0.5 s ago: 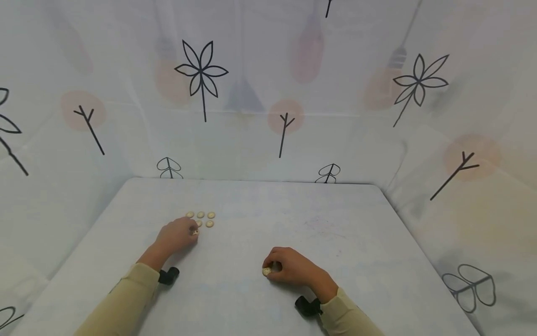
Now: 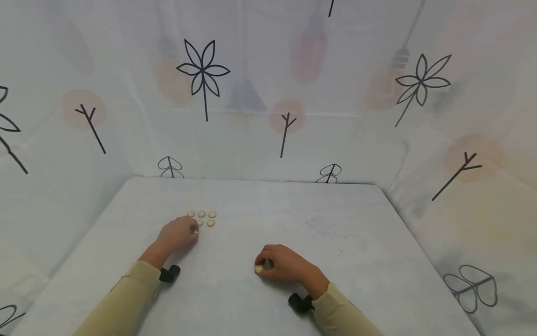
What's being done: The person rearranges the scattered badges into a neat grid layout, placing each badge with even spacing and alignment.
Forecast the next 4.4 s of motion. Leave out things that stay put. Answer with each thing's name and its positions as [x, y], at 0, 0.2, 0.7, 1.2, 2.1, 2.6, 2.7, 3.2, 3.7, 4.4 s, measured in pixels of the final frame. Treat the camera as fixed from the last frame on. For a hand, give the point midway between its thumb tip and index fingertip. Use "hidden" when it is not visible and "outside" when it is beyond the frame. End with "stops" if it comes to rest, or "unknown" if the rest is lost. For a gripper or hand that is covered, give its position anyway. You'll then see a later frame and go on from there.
small round cream badge: [258, 269] [253, 265] [245, 256] [238, 249] [222, 237] [215, 234] [214, 234] [209, 232] stops
right hand: [265, 271] [260, 269] [252, 259] [245, 252] [228, 239] [221, 236] [220, 235] [216, 231] stops

